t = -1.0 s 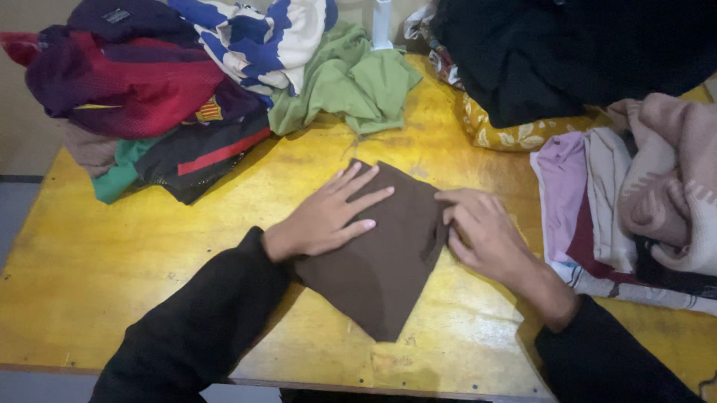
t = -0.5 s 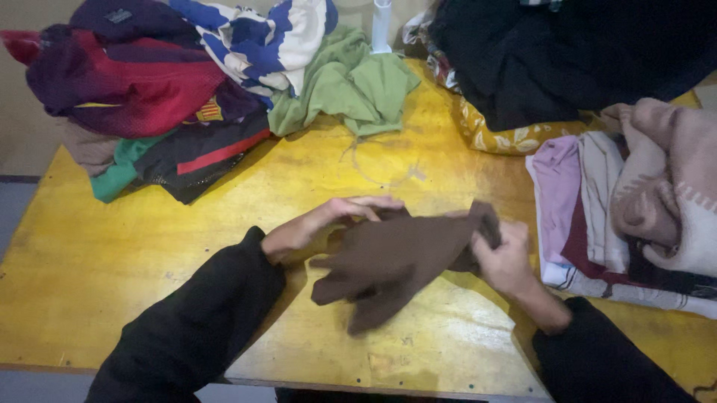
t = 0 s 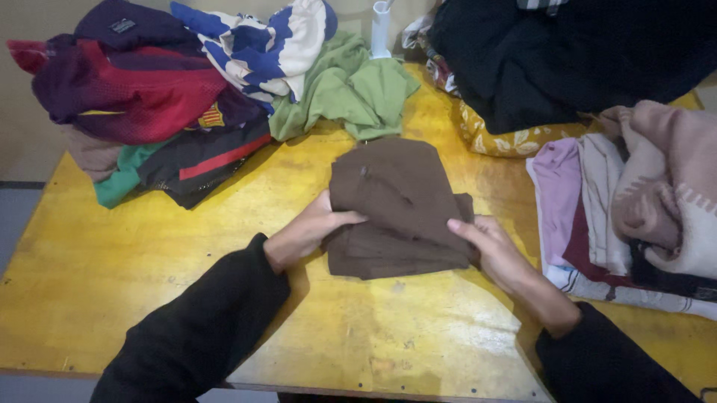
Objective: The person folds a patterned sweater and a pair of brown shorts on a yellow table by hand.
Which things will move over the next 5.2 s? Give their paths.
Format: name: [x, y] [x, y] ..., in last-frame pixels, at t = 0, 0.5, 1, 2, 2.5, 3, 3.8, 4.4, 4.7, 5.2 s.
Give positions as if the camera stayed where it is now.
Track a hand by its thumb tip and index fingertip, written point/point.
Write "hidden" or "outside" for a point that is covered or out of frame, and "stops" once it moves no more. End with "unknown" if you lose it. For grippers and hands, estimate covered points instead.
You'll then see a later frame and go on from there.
brown shorts: [398, 210] [381, 237] [394, 236] [394, 239] [391, 240] [414, 264] [407, 259] [396, 239] [405, 266] [407, 262]
left hand: [363, 218]/[371, 187] [350, 221]/[364, 190] [365, 199]/[347, 174] [364, 223]/[350, 206] [401, 255]/[390, 191] [417, 287]/[405, 214] [396, 240]/[395, 195] [382, 215]/[371, 163] [415, 280]/[412, 213] [415, 283]/[409, 213]
right hand: [455, 220]/[444, 219] [457, 231]/[449, 206] [438, 235]/[448, 199] [445, 230]/[448, 179] [431, 247]/[427, 197] [434, 246]/[427, 193] [418, 275]/[410, 214] [418, 268]/[419, 207] [427, 284]/[409, 225] [430, 286]/[406, 228]

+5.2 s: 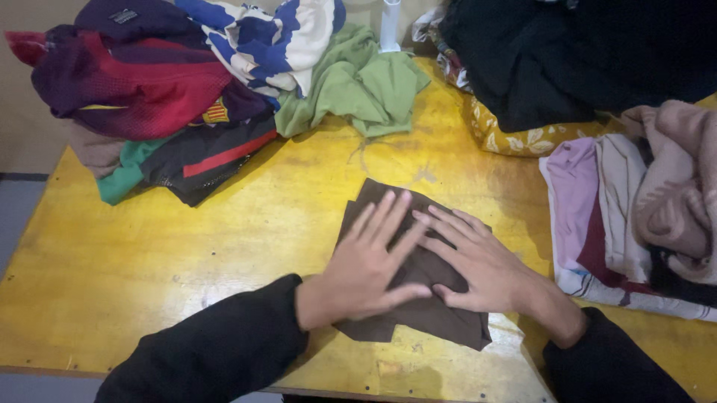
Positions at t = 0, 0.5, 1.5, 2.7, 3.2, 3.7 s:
brown shorts: [414, 266] [408, 267] [397, 227] [583, 214] outside outside
left hand: [422, 288]/[417, 216] [407, 259]/[403, 202] [385, 233]/[382, 179] [466, 232]/[464, 155] outside [598, 231]/[605, 166]
right hand: [437, 291]/[414, 231] [437, 291]/[412, 233] [448, 239]/[473, 203] [633, 284]/outside unknown

